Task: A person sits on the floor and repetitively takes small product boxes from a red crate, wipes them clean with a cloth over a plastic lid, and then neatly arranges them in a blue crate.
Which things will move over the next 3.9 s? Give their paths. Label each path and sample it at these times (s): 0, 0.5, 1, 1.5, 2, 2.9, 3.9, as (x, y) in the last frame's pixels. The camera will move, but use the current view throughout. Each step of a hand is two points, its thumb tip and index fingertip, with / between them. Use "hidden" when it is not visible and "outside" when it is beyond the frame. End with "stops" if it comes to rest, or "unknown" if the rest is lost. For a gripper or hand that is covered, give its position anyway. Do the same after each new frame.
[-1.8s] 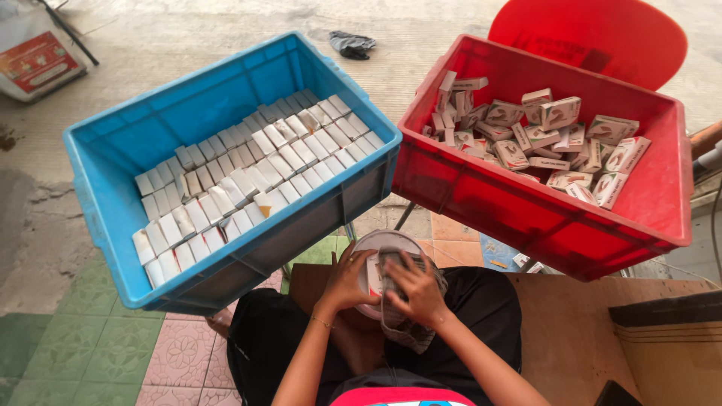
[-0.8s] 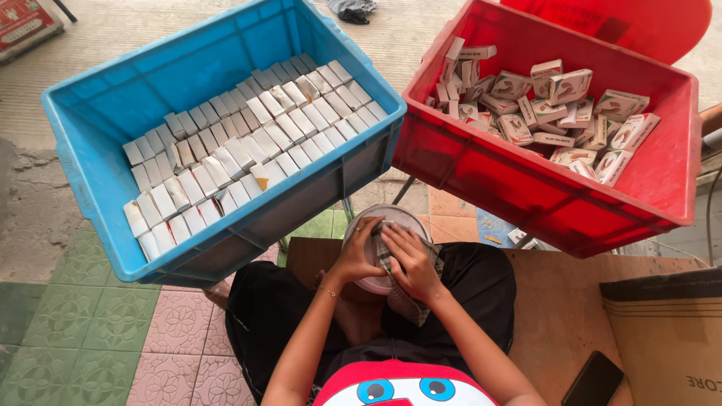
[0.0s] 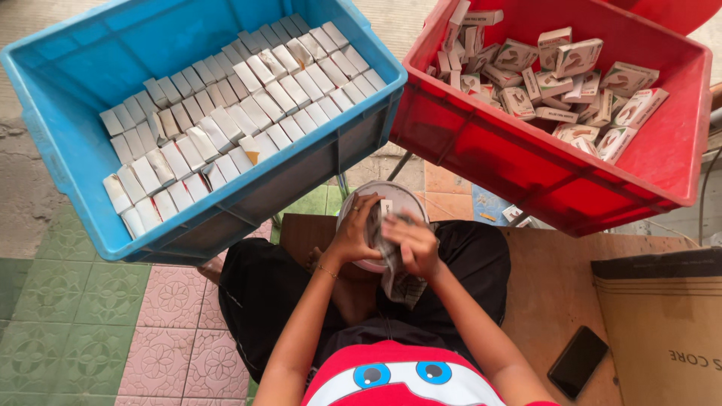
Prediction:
checkered cloth: (402, 265) (396, 259) (402, 263) (398, 266) (403, 262) (403, 247) (400, 251)
small white product boxes (bunch): (382, 222) (376, 224) (382, 223) (377, 224) (382, 222) (361, 226) (371, 221)
left hand: (384, 262)/(385, 205) (387, 261)/(385, 206) (385, 262)/(385, 207) (388, 264)/(387, 207) (390, 259)/(385, 206) (373, 259)/(366, 208) (374, 240)/(351, 206)
right hand: (404, 255)/(381, 238) (402, 243)/(382, 230) (395, 262)/(380, 244) (396, 239)/(376, 231) (387, 265)/(373, 243) (367, 243)/(364, 223) (391, 211)/(390, 195)

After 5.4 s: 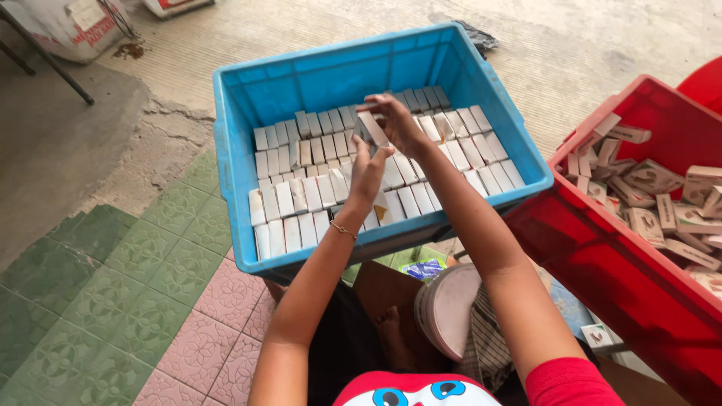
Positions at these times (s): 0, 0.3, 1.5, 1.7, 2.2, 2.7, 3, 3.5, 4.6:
left hand: (400, 144)/(355, 132) (394, 103)/(382, 115) (399, 122)/(362, 131) (397, 118)/(362, 128) (403, 121)/(372, 117) (405, 119)/(386, 129) (393, 119)/(376, 133) (383, 124)/(364, 128) (398, 160)/(386, 118)
right hand: (369, 94)/(356, 96) (354, 111)/(350, 116) (371, 156)/(363, 117) (369, 156)/(363, 124) (371, 143)/(374, 121) (372, 130)/(376, 118) (376, 124)/(375, 123) (378, 131)/(375, 124) (379, 197)/(384, 155)

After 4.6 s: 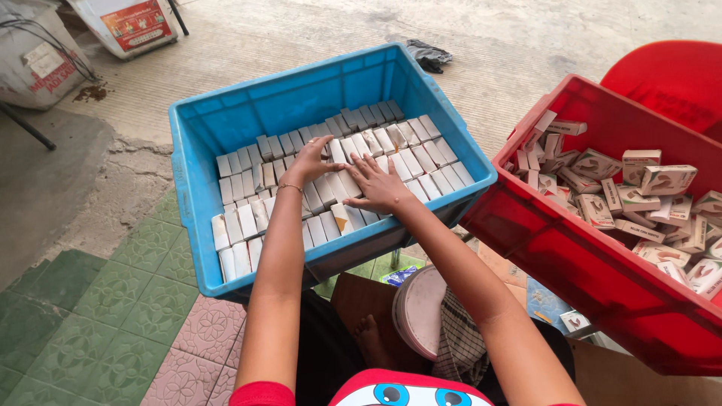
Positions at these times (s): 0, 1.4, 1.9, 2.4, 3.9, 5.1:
small white product boxes (bunch): hidden hidden hidden hidden (615, 179) (485, 262)
left hand: (354, 172)/(340, 134) (475, 204)/(473, 166) (627, 182)/(626, 160) (616, 177)/(586, 162) (649, 187)/(609, 155) (513, 295)/(512, 266)
right hand: (339, 208)/(341, 168) (469, 210)/(472, 190) (704, 219)/(697, 210) (610, 206)/(618, 205) (599, 174)/(593, 174) (477, 291)/(469, 278)

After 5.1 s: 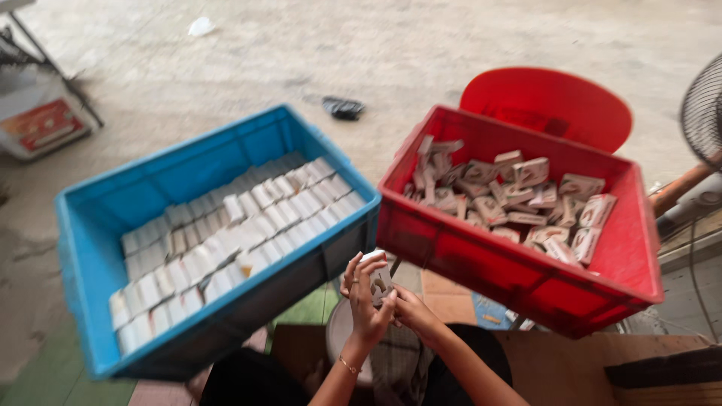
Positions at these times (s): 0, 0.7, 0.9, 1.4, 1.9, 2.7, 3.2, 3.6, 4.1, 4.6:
checkered cloth: (400, 361) (400, 361) (400, 361) (404, 372) (394, 376) (393, 383) (398, 373) (398, 377) (396, 380) (397, 371)
small white product boxes (bunch): (378, 279) (358, 328) (361, 327) (356, 324) (363, 326) stops
left hand: (392, 302)/(389, 275) (374, 349)/(355, 304) (372, 370)/(343, 305) (368, 362)/(345, 303) (365, 363)/(356, 308) stops
right hand: (385, 308)/(378, 298) (375, 363)/(383, 324) (365, 365)/(379, 325) (396, 335)/(396, 341) (354, 360)/(348, 341) (348, 365)/(353, 358) (372, 336)/(360, 334) (371, 354)/(357, 341) (373, 341)/(353, 335) (374, 335)/(358, 328)

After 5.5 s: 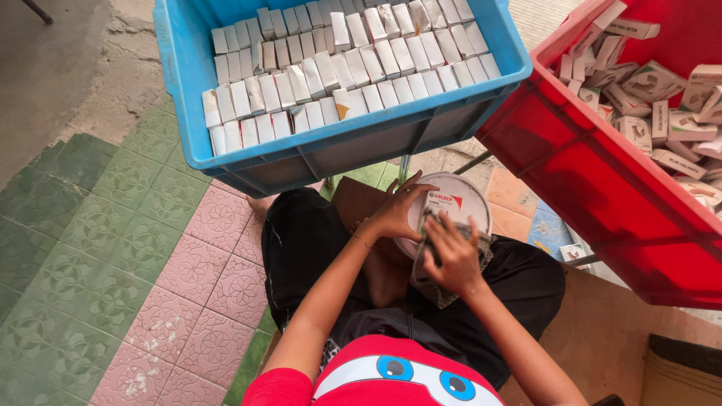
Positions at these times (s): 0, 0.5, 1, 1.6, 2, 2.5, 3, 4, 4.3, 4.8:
checkered cloth: (447, 265) (445, 264) (438, 271) (450, 261) (452, 259) (450, 269) (453, 264) (463, 247) (453, 259) (455, 258)
right hand: (430, 253)/(428, 227) (449, 246)/(447, 225) (442, 257)/(434, 240) (439, 231)/(441, 210) (446, 237)/(446, 217) (429, 249)/(429, 226) (450, 234)/(455, 219) (422, 242)/(430, 218) (432, 221)/(438, 221) (440, 231)/(433, 217)

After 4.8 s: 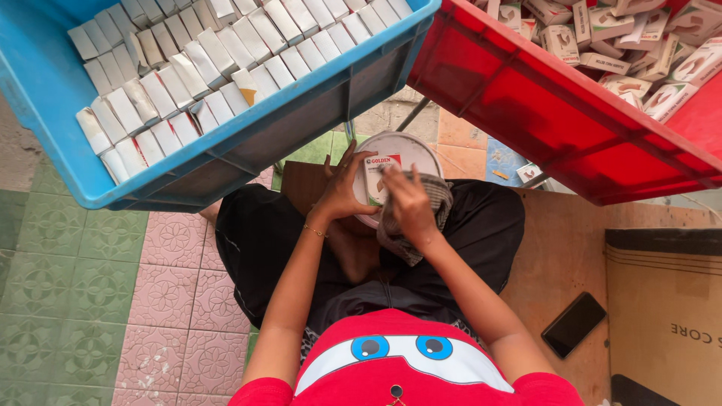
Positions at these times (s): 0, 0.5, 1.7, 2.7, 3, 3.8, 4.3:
right hand: (391, 196)/(381, 184) (376, 228)/(374, 199) (376, 195)/(383, 164) (382, 200)/(389, 184) (393, 187)/(389, 181) (389, 187)/(378, 172) (381, 220)/(375, 198)

